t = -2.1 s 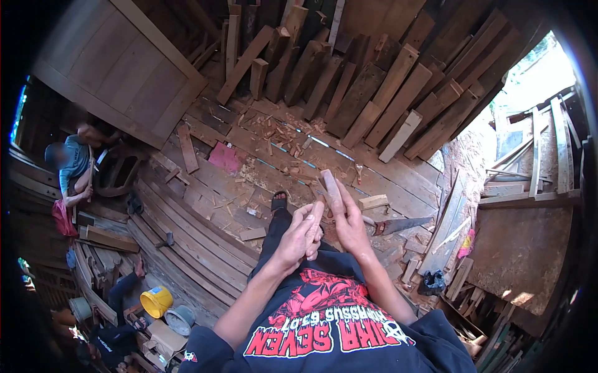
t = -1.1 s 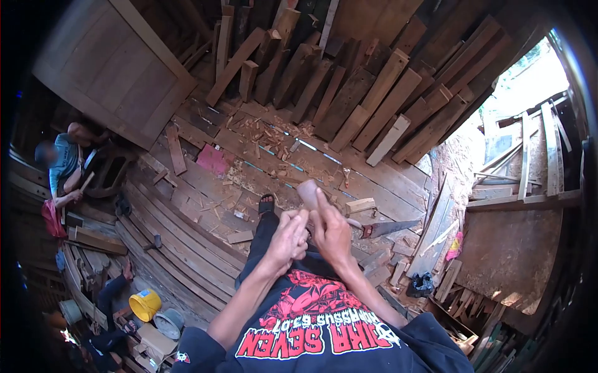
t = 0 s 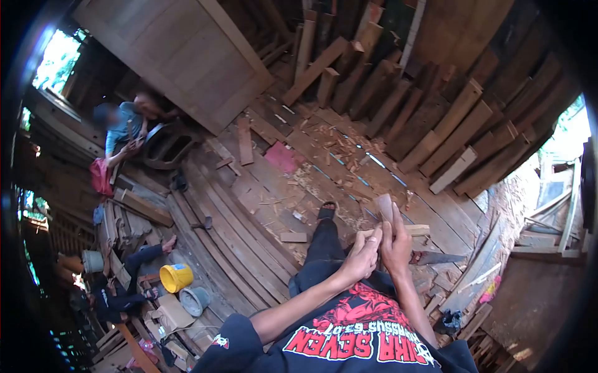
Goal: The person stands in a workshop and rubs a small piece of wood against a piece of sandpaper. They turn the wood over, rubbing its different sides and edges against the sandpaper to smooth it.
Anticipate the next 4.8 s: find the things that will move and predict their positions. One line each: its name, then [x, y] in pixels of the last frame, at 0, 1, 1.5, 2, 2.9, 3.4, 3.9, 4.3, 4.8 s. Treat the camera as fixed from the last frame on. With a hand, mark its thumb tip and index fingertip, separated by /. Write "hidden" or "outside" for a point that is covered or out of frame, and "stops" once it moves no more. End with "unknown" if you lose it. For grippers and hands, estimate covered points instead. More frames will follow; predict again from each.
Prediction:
tapered carved wooden handle: [374, 242] [369, 238] [364, 232] [353, 236] [346, 237] [364, 230] [374, 241] [374, 236] [360, 246]
sandpaper-wrapped wood block: [385, 210] [387, 214] [380, 220] [364, 225] [353, 219] [364, 218] [386, 216] [371, 228] [374, 218]
left hand: [371, 232]/[374, 232] [368, 229]/[377, 224] [370, 227]/[374, 219] [356, 231]/[364, 225] [349, 227]/[358, 224] [362, 223]/[368, 234] [375, 227]/[381, 238] [370, 231]/[379, 235] [359, 237]/[367, 230]
right hand: [383, 227]/[391, 208] [387, 223]/[394, 205] [381, 235]/[392, 214] [370, 236]/[380, 213] [361, 231]/[366, 209] [373, 231]/[380, 209] [389, 231]/[396, 209] [385, 238]/[391, 218] [374, 237]/[380, 215]

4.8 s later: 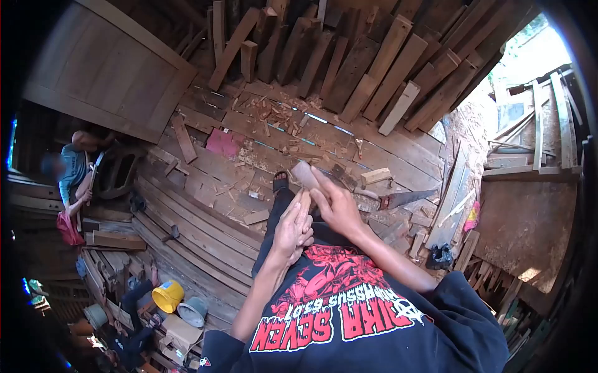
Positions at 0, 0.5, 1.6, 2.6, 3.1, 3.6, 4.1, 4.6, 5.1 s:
tapered carved wooden handle: [302, 211] [307, 206] [284, 195] [279, 228] [273, 228] [297, 235] [286, 241] [280, 227] [271, 223]
sandpaper-wrapped wood block: [306, 177] [315, 169] [372, 237] [370, 231] [364, 225] [366, 227] [365, 227] [354, 184] [290, 191]
left hand: [296, 203]/[306, 192] [299, 201]/[315, 197] [305, 205]/[299, 184] [304, 229]/[292, 234] [288, 216]/[295, 229] [247, 178]/[256, 211] [240, 181]/[251, 189] [215, 178]/[233, 201] [205, 183]/[225, 201]
right hand: [311, 197]/[312, 173] [323, 187]/[323, 164] [367, 240]/[373, 236] [367, 233]/[372, 230] [361, 228]/[366, 225] [363, 230]/[367, 228] [362, 230]/[368, 227] [354, 191]/[351, 194] [297, 202]/[287, 203]

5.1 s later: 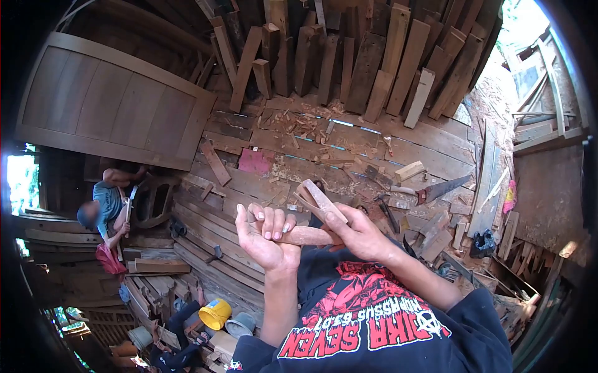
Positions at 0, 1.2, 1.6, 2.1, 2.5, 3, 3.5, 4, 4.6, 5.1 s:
tapered carved wooden handle: [304, 236] [342, 228] [330, 235] [313, 208] [337, 202] [345, 216] [335, 209] [336, 210] [341, 201] [336, 215]
sandpaper-wrapped wood block: [320, 202] [361, 164] [363, 165] [341, 189] [370, 164] [365, 167] [342, 181] [341, 183] [334, 192] [343, 177]
left hand: [236, 206]/[257, 221] [342, 216]/[357, 222] [328, 197]/[340, 203] [268, 184]/[280, 190] [316, 195]/[326, 191] [343, 211]/[347, 221] [327, 194]/[341, 200] [329, 198]/[342, 201] [333, 199]/[340, 210] [327, 202]/[341, 203]
right hand: [327, 213]/[319, 214] [366, 171]/[353, 167] [367, 168]/[356, 164] [347, 192]/[337, 198] [373, 167]/[360, 174] [365, 171]/[358, 175] [351, 197]/[353, 166] [349, 200]/[349, 174] stops

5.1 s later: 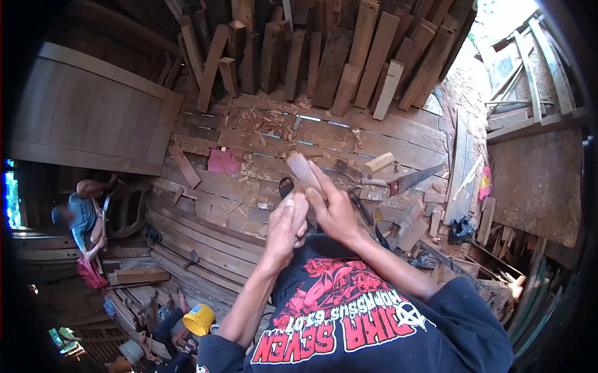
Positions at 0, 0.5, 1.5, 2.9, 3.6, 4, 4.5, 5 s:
tapered carved wooden handle: [299, 213] [294, 203] [296, 189] [285, 191] [285, 171] [290, 175] [295, 162] [293, 194]
sandpaper-wrapped wood block: [303, 173] [291, 190] [291, 187] [288, 147] [278, 160] [298, 142] [282, 178] [298, 150]
left hand: [288, 200]/[304, 200] [282, 199]/[294, 203] [285, 192]/[296, 186] [270, 187]/[286, 185] [270, 173]/[285, 168] [280, 167]/[294, 159] [280, 170]/[296, 172] [280, 184]/[296, 188]
right hand: [308, 200]/[310, 171] [300, 205]/[301, 175] [303, 198]/[305, 171] [292, 179]/[293, 149] [289, 187]/[291, 153] [298, 182]/[302, 150] [302, 183]/[300, 153] [304, 175]/[307, 147]

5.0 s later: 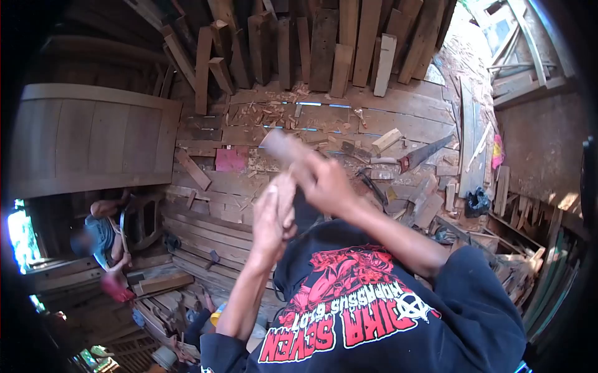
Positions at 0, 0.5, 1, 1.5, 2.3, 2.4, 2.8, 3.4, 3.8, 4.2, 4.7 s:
tapered carved wooden handle: [285, 194] [281, 197] [261, 192] [248, 192] [357, 217] [357, 221] [355, 239] [349, 234] [347, 225] [330, 215] [286, 209]
sandpaper-wrapped wood block: [282, 149] [287, 154] [344, 104] [344, 158] [395, 223] [393, 224] [384, 214] [386, 206] [384, 216] [384, 191] [317, 163]
left hand: [271, 186]/[288, 188] [266, 189]/[285, 187] [247, 193]/[267, 196] [227, 195]/[260, 181] [355, 187]/[361, 186] [353, 185]/[361, 194] [343, 189]/[352, 201] [325, 173]/[324, 199] [319, 172]/[318, 194] [272, 185]/[280, 215] [230, 198]/[240, 216]
right hand: [292, 175]/[292, 144] [288, 187]/[288, 158] [336, 117]/[342, 101] [343, 161]/[355, 149] [391, 227]/[393, 231] [391, 227]/[392, 231] [382, 218]/[386, 221] [383, 211]/[387, 214] [382, 220]/[386, 224] [383, 191]/[386, 183] [327, 172]/[313, 170]

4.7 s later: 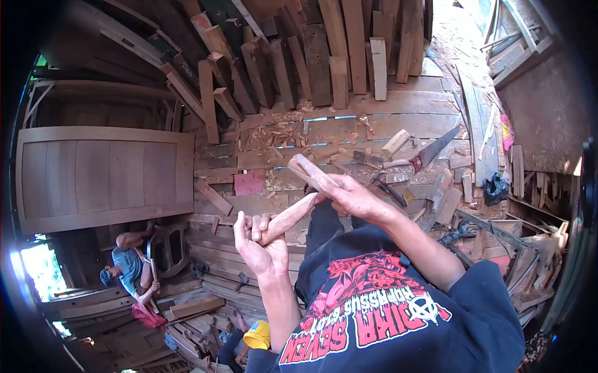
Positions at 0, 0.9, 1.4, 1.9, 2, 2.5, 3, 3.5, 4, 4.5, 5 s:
tapered carved wooden handle: [287, 219] [336, 203] [314, 210] [303, 210] [308, 225] [294, 229] [289, 239] [294, 224] [295, 218] [300, 212] [301, 209]
sandpaper-wrapped wood block: [312, 174] [342, 187] [308, 205] [292, 210] [306, 176] [284, 183] [275, 211] [288, 185] [289, 180] [301, 171] [305, 170]
left hand: [237, 214]/[246, 229] [332, 198]/[335, 188] [277, 210]/[310, 199] [256, 228]/[292, 200] [252, 235]/[296, 199] [240, 252]/[284, 207] [242, 262]/[279, 215] [250, 238]/[289, 203] [259, 233]/[292, 200] [278, 221]/[298, 196] [284, 213]/[300, 197]
right hand: [320, 181]/[311, 182] [347, 205]/[357, 169] [323, 217]/[321, 186] [312, 221]/[309, 188] [315, 205]/[314, 174] [293, 216]/[290, 183] [288, 229]/[283, 196] [293, 212]/[291, 179] [295, 209]/[293, 179] [305, 195]/[305, 165] [305, 202]/[307, 167]

